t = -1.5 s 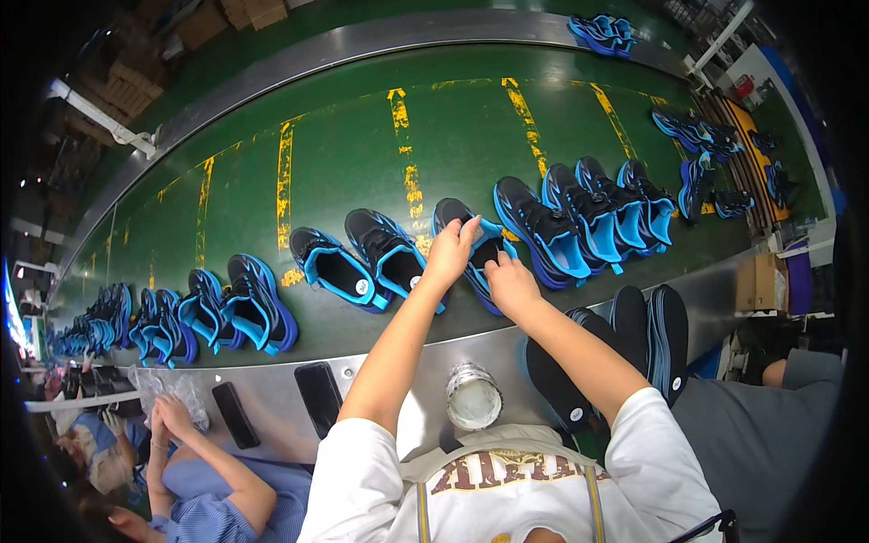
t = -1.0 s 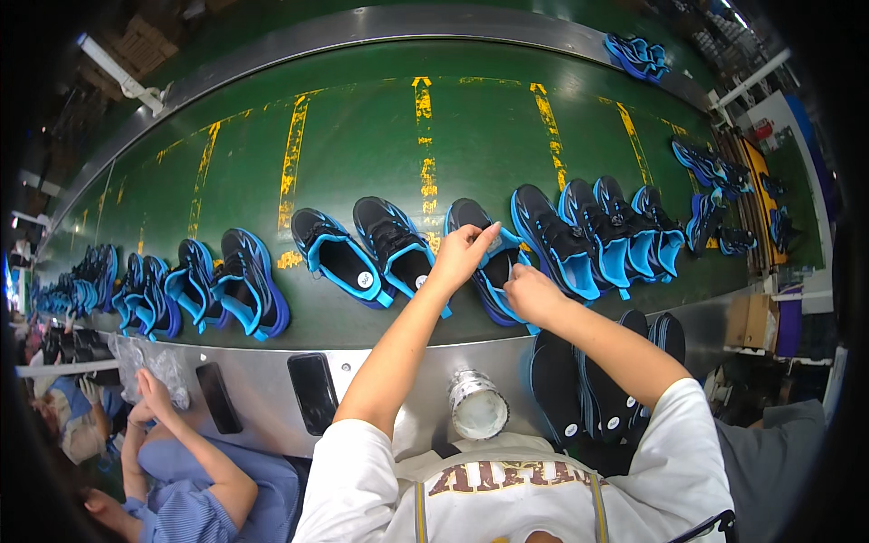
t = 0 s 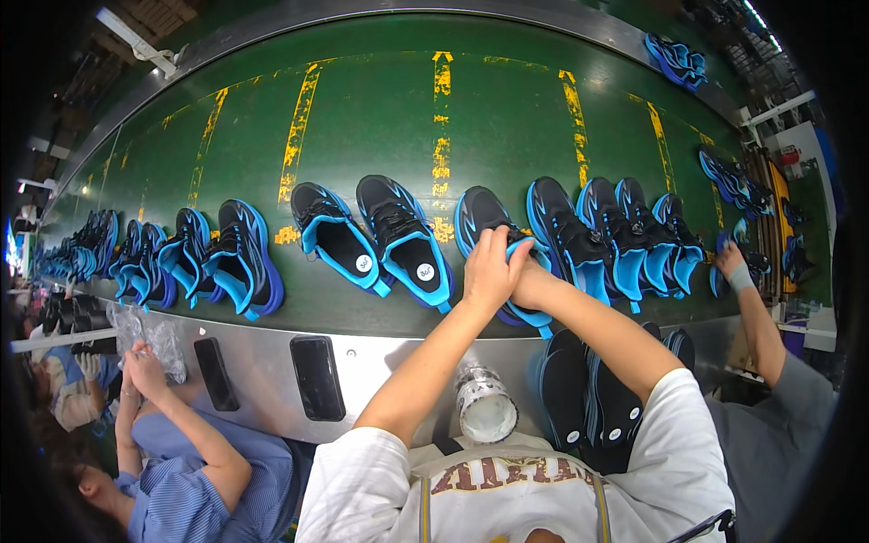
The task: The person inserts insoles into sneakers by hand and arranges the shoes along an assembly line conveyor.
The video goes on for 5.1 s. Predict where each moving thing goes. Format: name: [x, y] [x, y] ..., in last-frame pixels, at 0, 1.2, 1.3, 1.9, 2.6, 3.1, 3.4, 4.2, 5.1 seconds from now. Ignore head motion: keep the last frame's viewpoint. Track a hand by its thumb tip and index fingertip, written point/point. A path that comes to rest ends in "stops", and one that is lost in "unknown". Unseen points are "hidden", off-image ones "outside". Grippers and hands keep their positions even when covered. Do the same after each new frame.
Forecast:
black and blue sneaker: [500, 255] [497, 252] [495, 253] [498, 258] [476, 252] [490, 249] stops
black and blue sneaker: [568, 240] [568, 240] [568, 240] [568, 240] [568, 240] [568, 240] [564, 245] [560, 250] [552, 252]
black insole with blue underside: hidden hidden hidden [513, 286] [488, 265] [504, 271] stops
black insole with blue underside: hidden hidden hidden hidden [641, 384] [632, 378] [676, 327] [580, 269] [557, 266]
left hand: [525, 243]/[503, 230] [515, 240]/[497, 224] [497, 220]/[478, 214] [506, 270]/[501, 260] [473, 236]/[463, 229] [495, 244]/[489, 269] [580, 265]/[579, 232] [577, 228]/[557, 224] [568, 230]/[557, 237]
right hand: [495, 285]/[487, 261] [499, 273]/[496, 263] [503, 287]/[500, 273] [530, 343]/[535, 327] [587, 368]/[606, 337] [625, 410]/[644, 385] [674, 338]/[673, 335] [569, 297]/[586, 282] [558, 290]/[559, 283]

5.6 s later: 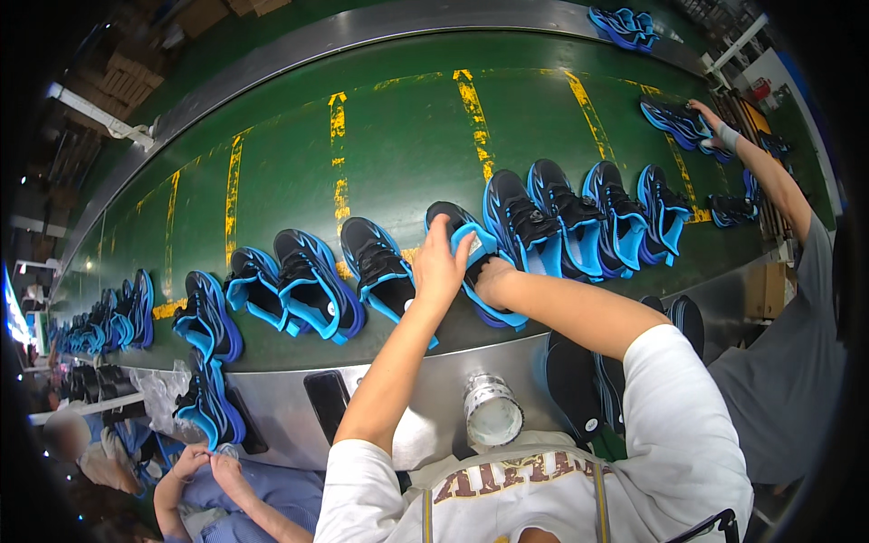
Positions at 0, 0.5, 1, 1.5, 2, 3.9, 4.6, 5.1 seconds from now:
black and blue sneaker: [472, 263] [470, 258] [467, 274] [431, 259] stops
black and blue sneaker: [523, 227] [523, 227] [523, 227] [523, 227] [525, 239] [513, 255] stops
black insole with blue underside: [478, 273] [487, 282] [485, 298] [447, 277] stops
black insole with blue underside: hidden hidden [580, 358] [586, 365] [596, 365] [524, 262] stops
left hand: [465, 234]/[446, 223] [479, 262]/[464, 247] [460, 294]/[457, 290] [373, 250]/[374, 269] [539, 234]/[526, 201] [521, 226]/[510, 232] [548, 256]/[531, 241] [510, 230]/[502, 239]
right hand: [496, 297]/[490, 290] [488, 322]/[505, 317] [506, 358]/[504, 339] [559, 362]/[566, 339] [593, 418]/[611, 397] [537, 285]/[535, 278] [500, 267]/[495, 257] [528, 292]/[525, 283]

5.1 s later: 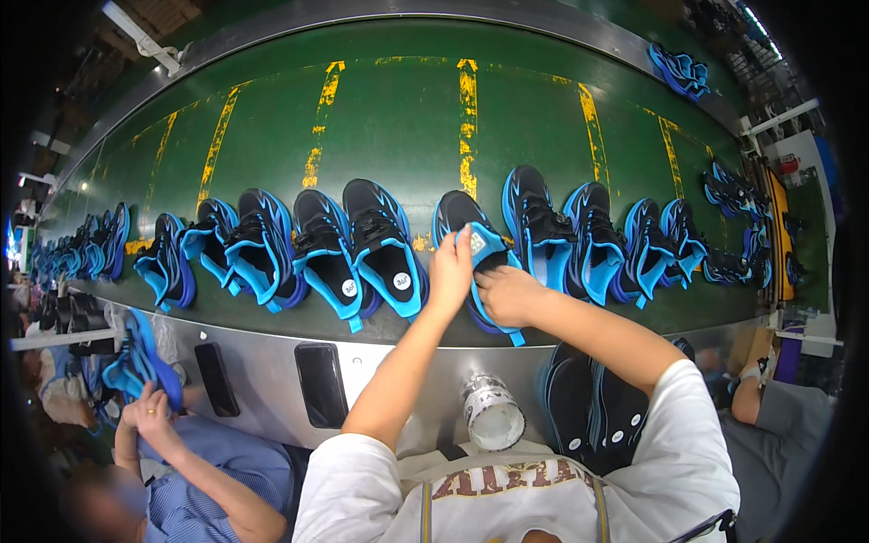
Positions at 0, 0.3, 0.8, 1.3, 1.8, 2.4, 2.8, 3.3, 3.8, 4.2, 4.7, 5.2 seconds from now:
black and blue sneaker: [538, 231] [538, 231] [538, 231] [538, 231] [538, 231] [534, 239] [545, 263] [546, 264] [539, 261] [538, 264] [545, 263] [547, 280]
black insole with blue underside: [489, 267] [490, 282] [491, 287] stops
black insole with blue underside: hidden hidden hidden hidden [625, 383] [673, 367] [567, 293] [557, 276] [542, 271] [539, 273] [554, 284] [568, 305]
left hand: [471, 233]/[464, 240] [476, 229]/[459, 223] [478, 262]/[468, 254] [462, 247]/[454, 243] [402, 210]/[410, 222] [556, 222]/[540, 199] [560, 227]/[534, 235] [567, 233]/[543, 238] [556, 237]/[536, 246] [559, 239]/[538, 244] [556, 249]/[558, 227] [561, 286]/[564, 277]
right hand: [479, 301]/[481, 291] [490, 329]/[510, 323] [507, 348]/[512, 338] [591, 291]/[598, 273] [611, 405]/[631, 380] [670, 388]/[668, 391] [570, 297]/[569, 297] [565, 310]/[569, 298] [546, 284]/[547, 283] [549, 298]/[550, 293] [553, 328]/[562, 321] [573, 357]/[578, 348]

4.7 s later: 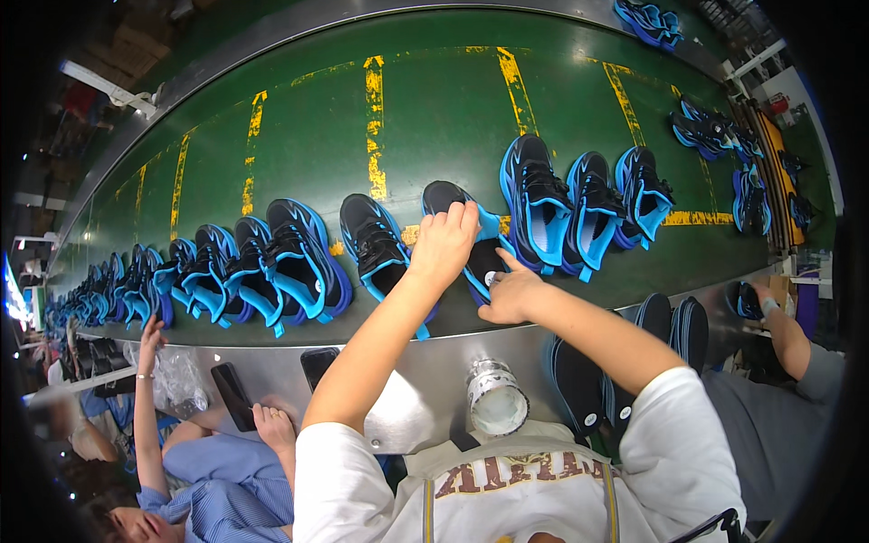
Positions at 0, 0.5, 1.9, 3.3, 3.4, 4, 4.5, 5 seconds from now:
black and blue sneaker: [470, 244] [467, 263] [464, 254] stops
black insole with blue underside: [486, 265] [492, 286] [483, 271] stops
black insole with blue underside: hidden [645, 360] [645, 360] [645, 360] [645, 360] [645, 360] [645, 360] [668, 327]
left hand: [473, 228]/[468, 205] [474, 267]/[471, 258] [544, 395]/[544, 378] [529, 422]/[526, 386] [522, 424]/[518, 389] [537, 435]/[539, 396] [562, 421]/[568, 384] [549, 281]/[538, 260]
right hand: [486, 312]/[505, 302] [517, 340]/[517, 331] [576, 386]/[588, 359] [586, 375]/[597, 349] [588, 373]/[599, 349] [601, 367]/[614, 343] [609, 381]/[630, 346] [666, 365]/[676, 340]

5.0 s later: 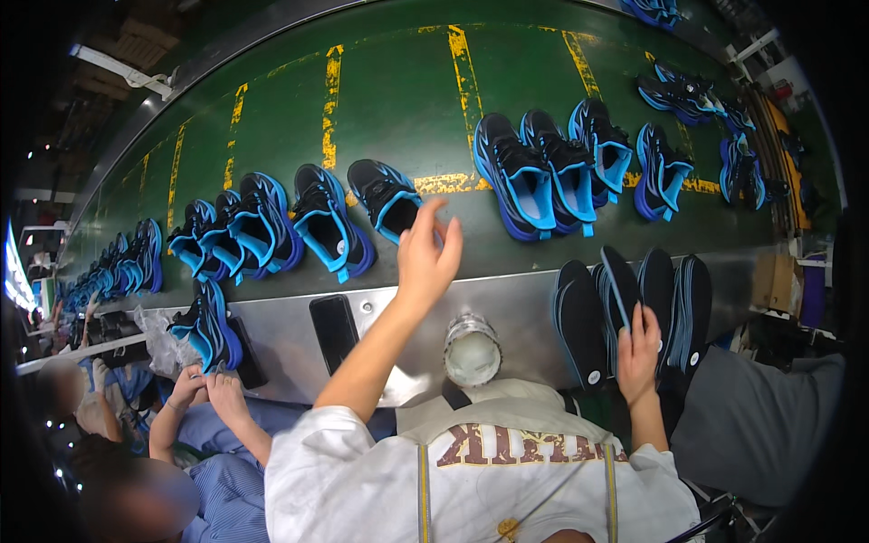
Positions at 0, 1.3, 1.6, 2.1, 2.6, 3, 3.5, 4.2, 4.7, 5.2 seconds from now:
black and blue sneaker: [513, 176] [502, 185] [502, 186] [509, 190] [503, 186] [512, 184] [482, 162] stops
black and blue sneaker: [559, 168] [559, 168] [559, 168] [559, 168] [559, 168] [559, 168] [559, 168] [559, 182] [557, 183] [553, 189]
black insole with blue underside: [621, 289] [517, 192] [514, 191] [518, 194] [519, 198] [525, 197] [494, 175] stops
black insole with blue underside: hidden hidden hidden hidden hidden [656, 301] [654, 309] [621, 224] [573, 192] hidden
left hand: [465, 230]/[453, 210] [515, 158]/[498, 152] [511, 161]/[499, 159] [509, 160]/[500, 138] [507, 184]/[506, 159] [501, 184]/[501, 175] [445, 92]/[440, 94] [562, 145]/[547, 142] [564, 156]/[544, 139] [565, 154]/[554, 164]
right hand: [623, 333]/[635, 306] [528, 222]/[530, 221] [515, 214]/[519, 214] [525, 224]/[526, 223] [529, 237]/[533, 229] [534, 268]/[536, 252] [644, 341]/[660, 317] [604, 222]/[602, 222] [564, 226]/[576, 214] [566, 201]/[565, 201]

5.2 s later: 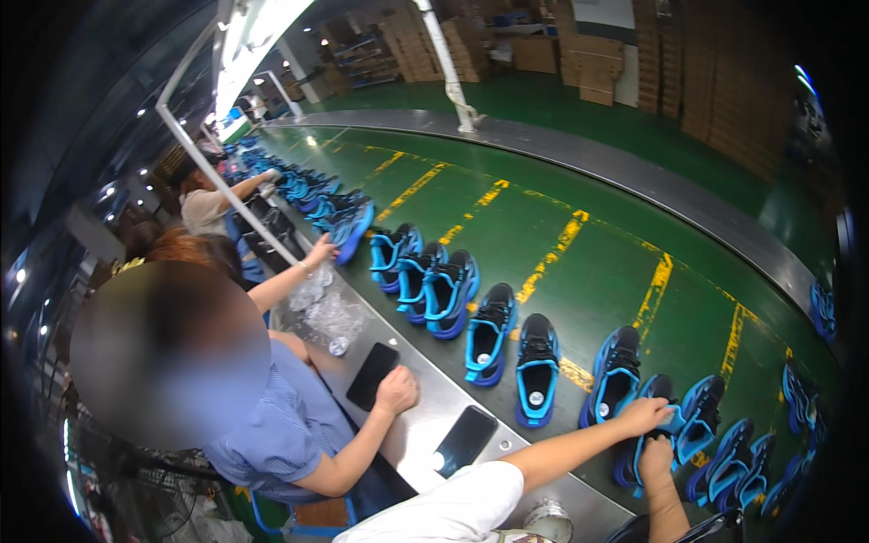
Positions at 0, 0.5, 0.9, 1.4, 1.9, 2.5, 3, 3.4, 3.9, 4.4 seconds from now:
black insole with blue underside: hidden hidden hidden hidden hidden [662, 455] [646, 477] [653, 442] [646, 444] [646, 445]
left hand: [673, 409]/[661, 412] [671, 409]/[660, 411] [672, 414]/[664, 408] [667, 435]/[666, 414] [668, 410]/[664, 396] [666, 429]/[671, 417] [642, 466]/[649, 456] [637, 401]/[643, 386] [627, 399]/[636, 391] [680, 353]/[674, 360]
right hand: [648, 446]/[648, 446] [642, 467]/[644, 453] [634, 450]/[633, 430] [629, 434]/[628, 418] [646, 457]/[647, 447] [629, 482]/[647, 458] [618, 520]/[629, 510] [628, 481]/[638, 467] unknown

